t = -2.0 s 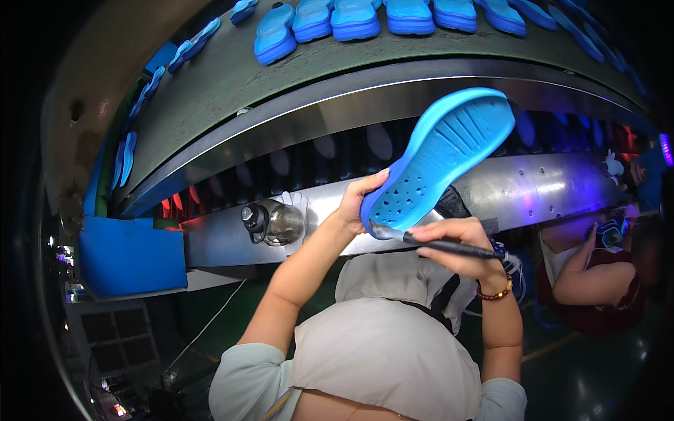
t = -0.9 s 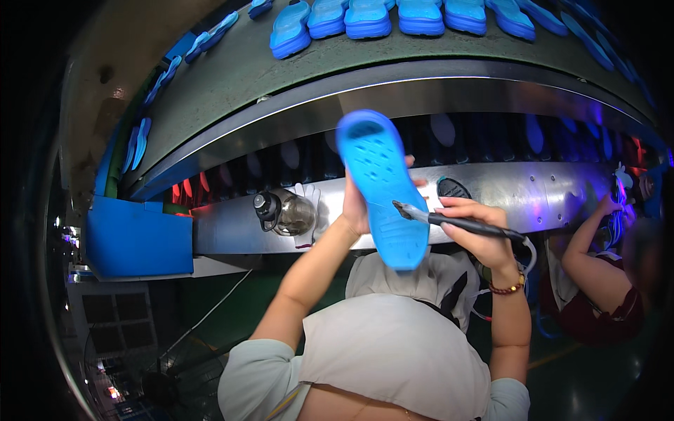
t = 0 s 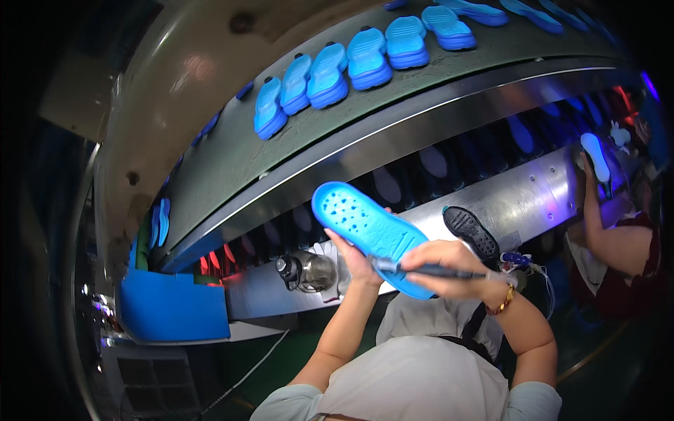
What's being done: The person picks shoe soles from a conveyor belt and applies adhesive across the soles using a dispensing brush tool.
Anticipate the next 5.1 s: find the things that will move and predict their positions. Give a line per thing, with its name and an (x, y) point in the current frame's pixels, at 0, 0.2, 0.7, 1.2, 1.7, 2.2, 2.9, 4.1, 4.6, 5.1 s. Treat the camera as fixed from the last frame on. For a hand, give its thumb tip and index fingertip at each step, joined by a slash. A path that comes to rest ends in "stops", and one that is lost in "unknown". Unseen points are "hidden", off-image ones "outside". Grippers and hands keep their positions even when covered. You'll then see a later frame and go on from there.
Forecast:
blue shoe sole: (374, 237) (372, 237) (367, 230) (364, 216) (356, 202) (379, 165) (391, 159) (416, 233) (424, 233) (402, 244)
black adhesive dispensing brush: (432, 270) (451, 253) (457, 299) (459, 257) (458, 233) (446, 248) (442, 257) (486, 244) (477, 204) (503, 230)
left hand: (326, 229)/(370, 203) (316, 225)/(363, 199) (309, 219)/(365, 191) (304, 213)/(363, 184) (298, 197)/(349, 159) (352, 196)/(380, 173) (355, 185)/(378, 173) (387, 224)/(406, 227) (387, 231)/(411, 231) (374, 253)/(397, 248)
right hand: (419, 274)/(415, 263) (429, 279)/(422, 267) (441, 301)/(434, 289) (445, 268)/(440, 254) (448, 241)/(440, 230) (436, 252)/(433, 238) (435, 271)/(429, 259) (477, 257)/(468, 247) (469, 205)/(466, 200) (496, 224)/(491, 221)

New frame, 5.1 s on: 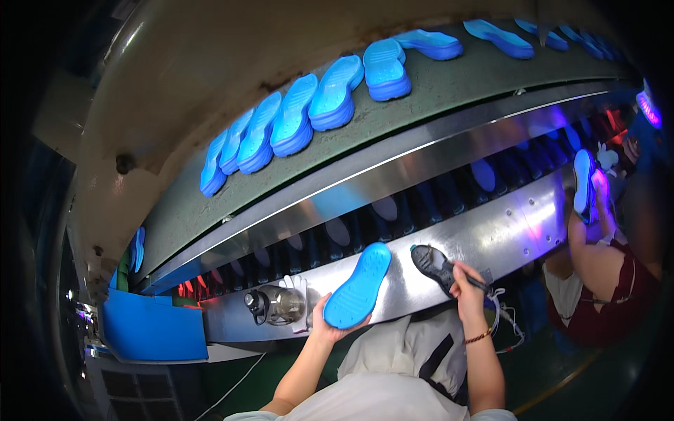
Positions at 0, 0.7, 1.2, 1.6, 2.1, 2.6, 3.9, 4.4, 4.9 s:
blue shoe sole: (358, 287) (368, 299) (373, 306) (356, 304) (186, 283) (145, 236) stops
black adhesive dispensing brush: (463, 275) (464, 280) (469, 281) (460, 270) (441, 264) (427, 301) (448, 277) (414, 264) (388, 333)
blue shoe sole: (214, 163) (214, 163) (214, 163) (214, 163) (214, 163) (187, 186) (264, 308) (375, 299) (349, 290)
left hand: (331, 294)/(355, 289) (344, 305)/(365, 300) (350, 312)/(369, 308) (321, 318)/(347, 307) (174, 308)/(184, 284) (203, 183)/(191, 166) (262, 318)/(295, 292) (336, 278)/(391, 277) (319, 271)/(367, 268)
right hand: (455, 268)/(452, 265) (459, 272)/(456, 270) (466, 273)/(461, 272) (465, 265)/(461, 263) (443, 258)/(439, 255) (435, 300)/(432, 296) (452, 277)/(448, 269) (405, 265)/(405, 255) (376, 332)/(374, 323)

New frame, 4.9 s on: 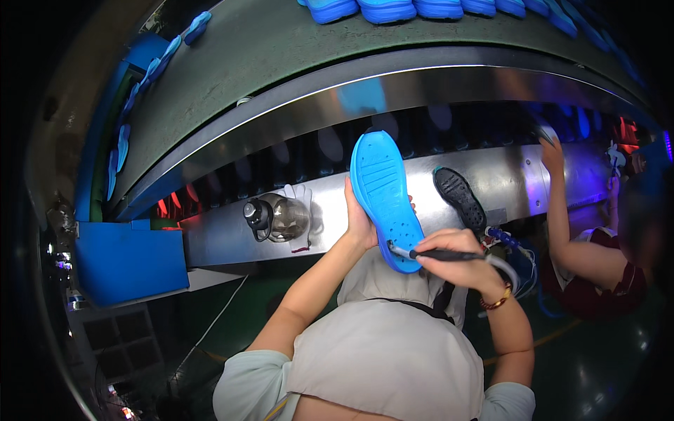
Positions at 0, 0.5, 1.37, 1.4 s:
black adhesive dispensing brush: (437, 255) (454, 208) (447, 249) (452, 251)
blue shoe sole: (386, 202) (411, 201) (352, 160) (352, 160)
left hand: (346, 178)/(402, 180) (361, 176)/(418, 174) (289, 162)/(359, 128) (288, 162)/(360, 128)
right hand: (423, 252)/(421, 242) (440, 217)/(436, 204) (434, 259)/(429, 245) (436, 256)/(432, 242)

